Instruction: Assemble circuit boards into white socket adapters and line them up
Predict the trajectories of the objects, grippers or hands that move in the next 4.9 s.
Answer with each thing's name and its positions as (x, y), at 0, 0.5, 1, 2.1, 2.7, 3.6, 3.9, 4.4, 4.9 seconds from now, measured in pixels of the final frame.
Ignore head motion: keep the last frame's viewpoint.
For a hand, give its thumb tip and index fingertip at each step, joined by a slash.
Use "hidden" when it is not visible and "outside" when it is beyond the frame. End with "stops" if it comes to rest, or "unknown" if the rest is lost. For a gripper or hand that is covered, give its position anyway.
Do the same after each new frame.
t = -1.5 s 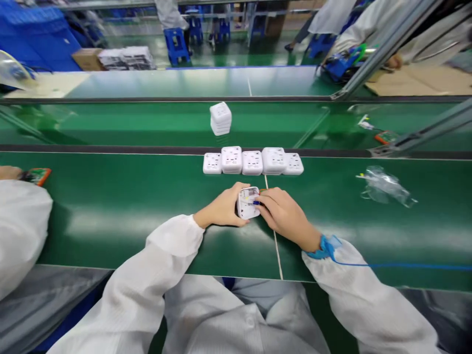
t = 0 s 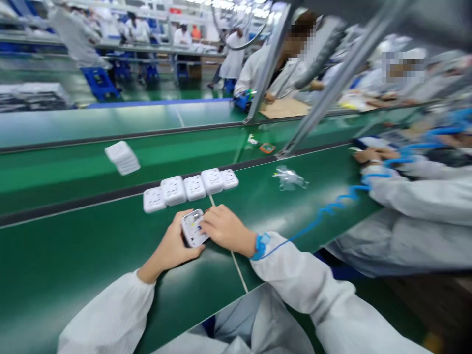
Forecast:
green circuit board in orange frame: hidden (228, 209) (208, 226) (202, 230) (168, 242) (147, 172) stops
white socket adapter housing: (195, 228) (201, 228) (195, 238) (180, 231) (154, 246) (128, 170) stops
green circuit board in orange frame: (267, 148) (267, 148) (267, 148) (267, 148) (267, 148) (209, 160) (191, 148) (197, 247) (205, 255)
left hand: (202, 245)/(193, 214) (201, 240)/(192, 211) (197, 251)/(201, 216) (193, 226)/(187, 214) (186, 228)/(188, 216) (190, 228)/(198, 230) (185, 224)/(191, 219) (193, 226)/(190, 216) (193, 241)/(197, 226)
right hand: (198, 230)/(203, 229) (200, 224)/(205, 229) (200, 237)/(198, 216) (212, 238)/(197, 212) (199, 246)/(188, 221) (207, 165)/(215, 154) (198, 159)/(198, 136) (200, 254)/(199, 225) (197, 223)/(192, 216)

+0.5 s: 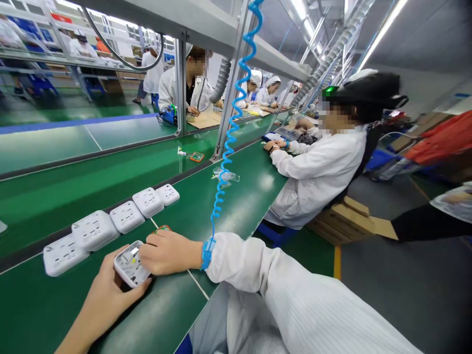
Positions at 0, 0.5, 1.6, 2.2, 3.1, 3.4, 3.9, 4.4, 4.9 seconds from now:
green circuit board in orange frame: (164, 230) (140, 259) (120, 269) (63, 311) (6, 229) stops
white socket adapter housing: (133, 265) (117, 283) (94, 284) (39, 330) outside stops
green circuit board in orange frame: (196, 156) (196, 156) (196, 156) (196, 156) (143, 183) (105, 176) (127, 292) (142, 294) (131, 288)
left hand: (148, 276)/(131, 248) (143, 293)/(139, 249) (128, 266)/(121, 254) (115, 273)/(121, 256) (122, 271)/(138, 267) (114, 269)/(126, 258) (127, 267)/(124, 256) (134, 284)/(137, 262) (130, 268)/(122, 263)
right hand: (141, 259)/(152, 261) (146, 274)/(138, 251) (158, 268)/(130, 247) (142, 286)/(120, 263) (143, 188)/(150, 174) (124, 185)/(119, 160) (147, 295)/(137, 262) (138, 260)/(131, 253) (132, 256)/(132, 250)

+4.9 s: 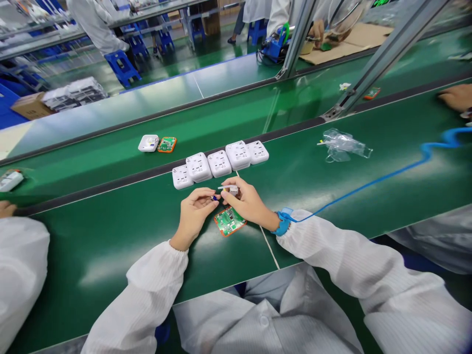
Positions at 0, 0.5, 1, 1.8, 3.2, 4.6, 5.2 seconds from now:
green circuit board in orange frame: (229, 220) (225, 219) (224, 219) (229, 226) (248, 215) hidden hidden
white socket adapter housing: (219, 162) (219, 162) (219, 162) (219, 162) (224, 204) (223, 200) (223, 200)
left hand: (221, 201)/(214, 194) (219, 199)/(217, 194) (219, 201)/(216, 196) (226, 201)/(224, 197) (215, 185)/(221, 186) (234, 222)/(223, 184) (232, 216)/(223, 189)
right hand: (222, 192)/(222, 187) (223, 193)/(220, 198) (223, 194)/(220, 202) (227, 195)/(224, 199) (228, 194)/(224, 197) (225, 201)/(227, 204) (225, 197)/(227, 203)

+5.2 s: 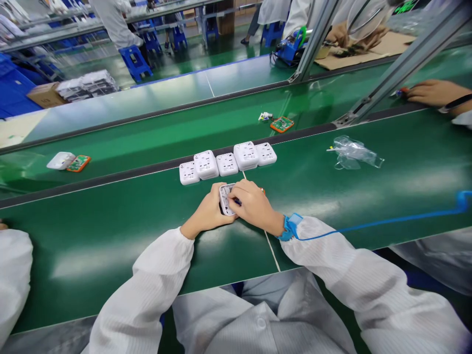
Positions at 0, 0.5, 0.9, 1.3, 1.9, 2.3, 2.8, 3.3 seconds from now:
green circuit board in orange frame: hidden hidden hidden hidden (252, 193) (244, 203) (237, 207) (243, 204)
left hand: (236, 215)/(229, 188) (235, 215)/(229, 187) (236, 216)/(229, 185) (235, 214)/(229, 185) (231, 214)/(228, 181) (237, 224)/(228, 180) (226, 202)/(227, 185) (227, 203)/(225, 182)
right hand: (230, 196)/(231, 202) (227, 200)/(229, 205) (238, 199)/(239, 201) (237, 196)/(238, 201) (244, 214)/(237, 183) (234, 218)/(225, 182) (226, 215)/(222, 184) (232, 212)/(225, 181)

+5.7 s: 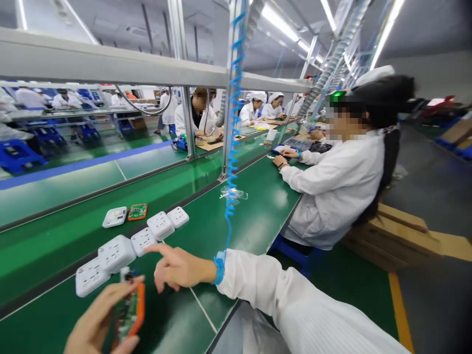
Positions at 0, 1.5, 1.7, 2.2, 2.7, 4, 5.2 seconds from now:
green circuit board in orange frame: (130, 313) (133, 343) (116, 353) (110, 347) outside outside outside
left hand: (138, 332)/(142, 292) (151, 300)/(147, 295) (142, 306)/(133, 286) (135, 299)/(122, 292) (147, 308)/(142, 287) (122, 302)/(128, 296) (137, 314)/(134, 294)
right hand: (149, 273)/(145, 250) (141, 300)/(146, 279) (138, 306)/(139, 286) (141, 300)/(141, 294) (135, 297)/(141, 273) (121, 299)/(116, 306) (122, 313)/(119, 322)

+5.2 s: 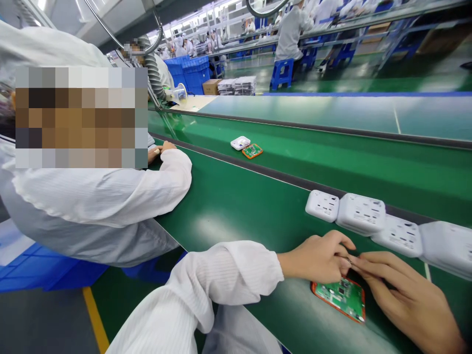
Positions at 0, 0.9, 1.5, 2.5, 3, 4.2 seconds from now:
green circuit board in orange frame: (340, 297) (354, 304) (385, 327) (388, 306) hidden (423, 283)
white socket adapter housing: (451, 244) (451, 244) outside (347, 262) (337, 252) (341, 252)
left hand: (343, 268)/(356, 253) (367, 264)/(361, 252) (456, 263)/outside (353, 236)/(355, 247) (353, 239)/(352, 238) (345, 275)/(357, 243)
right hand: (364, 268)/(351, 267) (375, 273)/(361, 271) (379, 273)/(364, 263) (372, 259)/(357, 253) (350, 256)/(352, 249) (355, 255)/(348, 266)

